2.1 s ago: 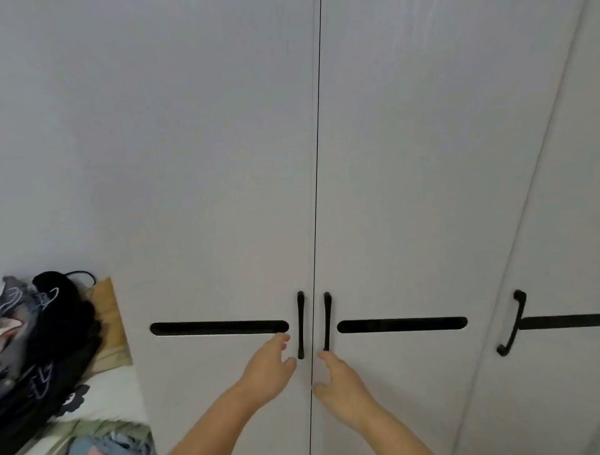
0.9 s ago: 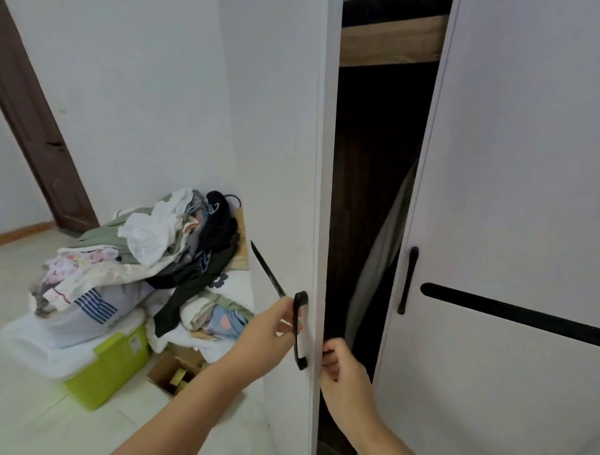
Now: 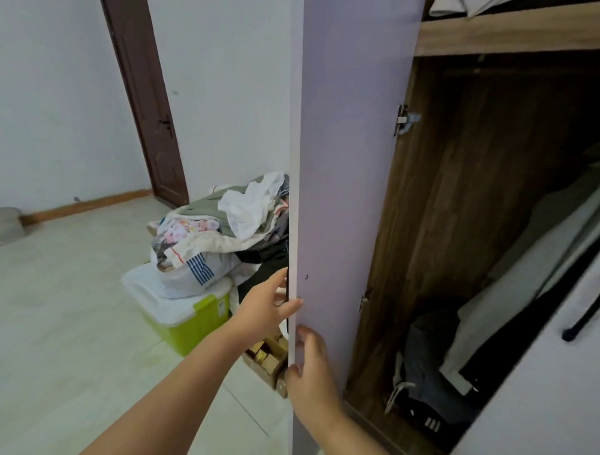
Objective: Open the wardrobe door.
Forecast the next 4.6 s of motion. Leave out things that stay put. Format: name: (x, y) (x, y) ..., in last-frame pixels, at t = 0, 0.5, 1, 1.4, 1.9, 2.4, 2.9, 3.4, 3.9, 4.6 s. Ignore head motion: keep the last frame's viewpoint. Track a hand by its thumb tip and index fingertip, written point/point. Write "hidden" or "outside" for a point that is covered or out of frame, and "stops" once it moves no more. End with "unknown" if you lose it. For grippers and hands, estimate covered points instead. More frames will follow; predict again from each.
left wardrobe door, white with lilac inside: (339, 206) (322, 207) (316, 208) (397, 258) stops
right wardrobe door, white with lilac inside: (548, 389) (548, 389) (548, 389) (548, 389) (548, 389) outside outside outside hidden hidden
left hand: (303, 298)/(305, 269) (271, 275)/(278, 250) (262, 278)/(245, 296) (379, 323)/(377, 331) (561, 313)/(556, 291) (569, 287)/(594, 277) (576, 318)/outside outside unknown
right hand: (285, 357)/(290, 321) (258, 342)/(264, 299) (309, 345)/(296, 333) (467, 351)/(454, 339) (594, 346)/outside (573, 330)/(574, 310) (585, 365)/(594, 357) outside unknown

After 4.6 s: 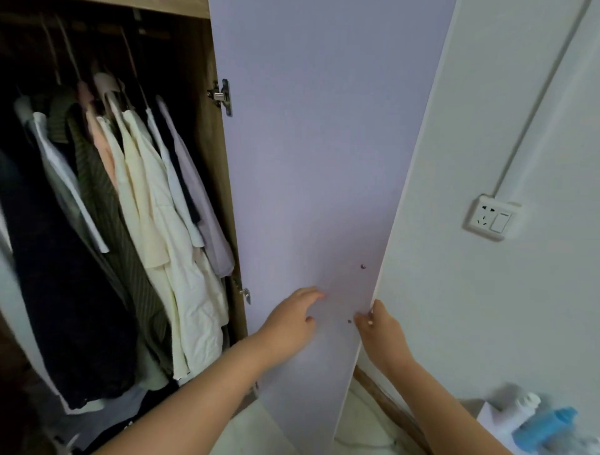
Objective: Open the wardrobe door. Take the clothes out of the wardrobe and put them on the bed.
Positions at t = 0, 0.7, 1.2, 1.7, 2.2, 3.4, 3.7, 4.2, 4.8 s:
right wardrobe door, white with lilac inside: (314, 197) (217, 215) (217, 215) (217, 215) (217, 215) (217, 215) (217, 215) (217, 215) hidden
pale green zip jacket on black hanger: (19, 319) (19, 319) (19, 319) outside outside (81, 260) (183, 331) outside hidden
left hand: (309, 313)/(324, 288) (38, 354)/(65, 347) outside outside outside outside/(5, 150) (102, 189)/(101, 204) (330, 321)/(332, 303) unknown
right hand: (358, 313)/(362, 310) (156, 354)/(167, 346) outside outside outside (93, 241)/(87, 219) (252, 297)/(248, 328) outside unknown

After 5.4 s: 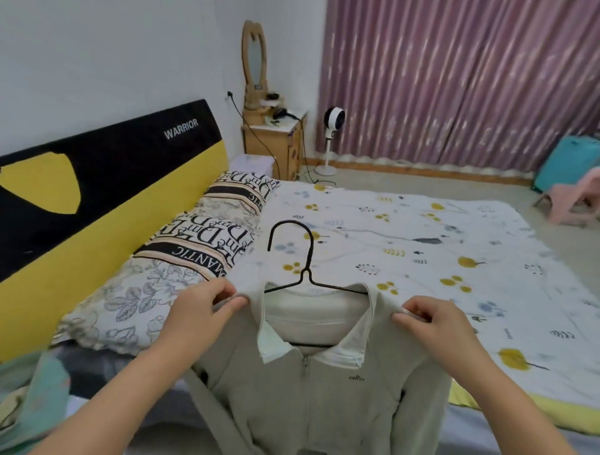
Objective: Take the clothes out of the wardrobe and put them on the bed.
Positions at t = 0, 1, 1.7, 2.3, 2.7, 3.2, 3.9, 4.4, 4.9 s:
pale green zip jacket on black hanger: (309, 385) (332, 317) (322, 352) stops
left hand: (244, 298)/(235, 302) (309, 257)/(304, 244) (320, 302)/(308, 294) (308, 289)/(305, 290) (277, 289)/(273, 287) (189, 357)/(179, 356) outside unknown
right hand: (391, 314)/(402, 327) (369, 256)/(370, 259) (343, 303)/(353, 294) (348, 283)/(349, 283) (332, 291)/(330, 288) (289, 314)/(281, 308) outside unknown

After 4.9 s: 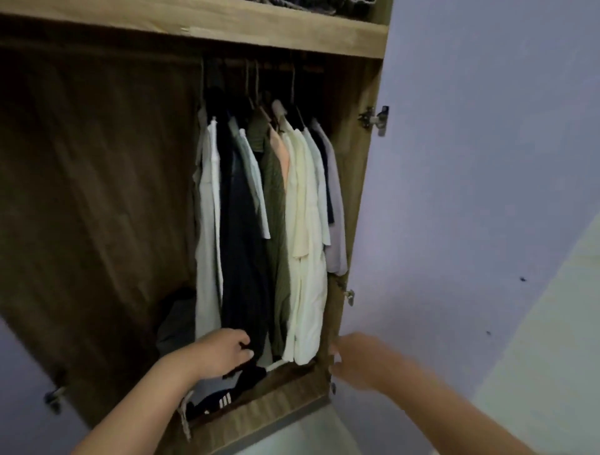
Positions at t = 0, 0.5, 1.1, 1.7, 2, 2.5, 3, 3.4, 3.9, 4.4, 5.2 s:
beige blazer on white hanger: (205, 253) (205, 253) (205, 253) (199, 217) (208, 207) (279, 267) (375, 341) (474, 425) outside hidden hidden
left hand: (256, 349)/(254, 335) (177, 265)/(180, 259) (150, 184)/(158, 174) (153, 156)/(157, 131) (137, 146)/(146, 130) (200, 148)/(207, 127) (341, 216)/(332, 231) (481, 273)/(473, 272) unknown
right hand: (329, 356)/(331, 353) (219, 218)/(210, 201) (181, 157)/(199, 138) (176, 133)/(179, 108) (195, 141)/(182, 106) (320, 219)/(280, 196) (460, 270)/(469, 297) outside unknown

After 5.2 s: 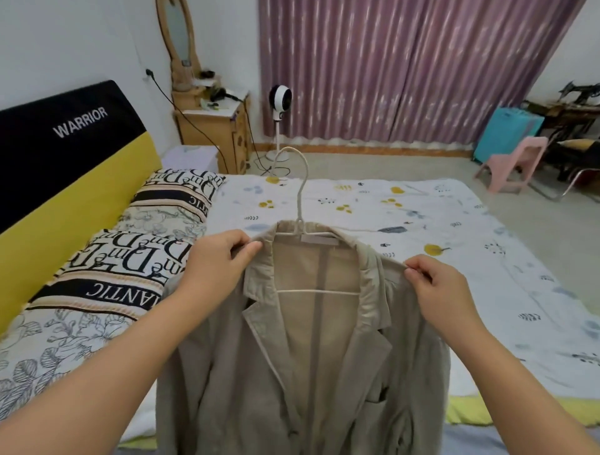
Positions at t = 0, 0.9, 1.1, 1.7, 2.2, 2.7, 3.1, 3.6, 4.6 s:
beige blazer on white hanger: (305, 361) (295, 378) stops
left hand: (256, 242)/(249, 253) (279, 316)/(268, 301) (284, 323)/(269, 310) (278, 311)/(277, 313) (236, 365)/(235, 359) outside outside unknown
right hand: (406, 269)/(400, 277) (325, 282)/(331, 274) (313, 309)/(320, 294) (317, 306)/(316, 305) (309, 336)/(303, 329) (231, 389)/(223, 376) outside unknown

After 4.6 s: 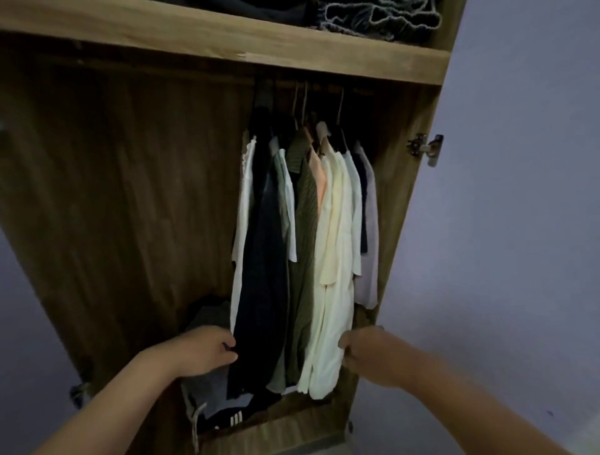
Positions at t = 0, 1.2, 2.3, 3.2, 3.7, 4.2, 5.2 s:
white frilled-collar top on black hanger: (242, 230) (212, 191) (368, 324) hidden hidden hidden hidden
left hand: (241, 349)/(243, 339) (209, 164)/(219, 139) (302, 228)/(298, 237) outside unknown
right hand: (339, 353)/(337, 343) (231, 137)/(230, 115) (470, 291)/(447, 264) unknown

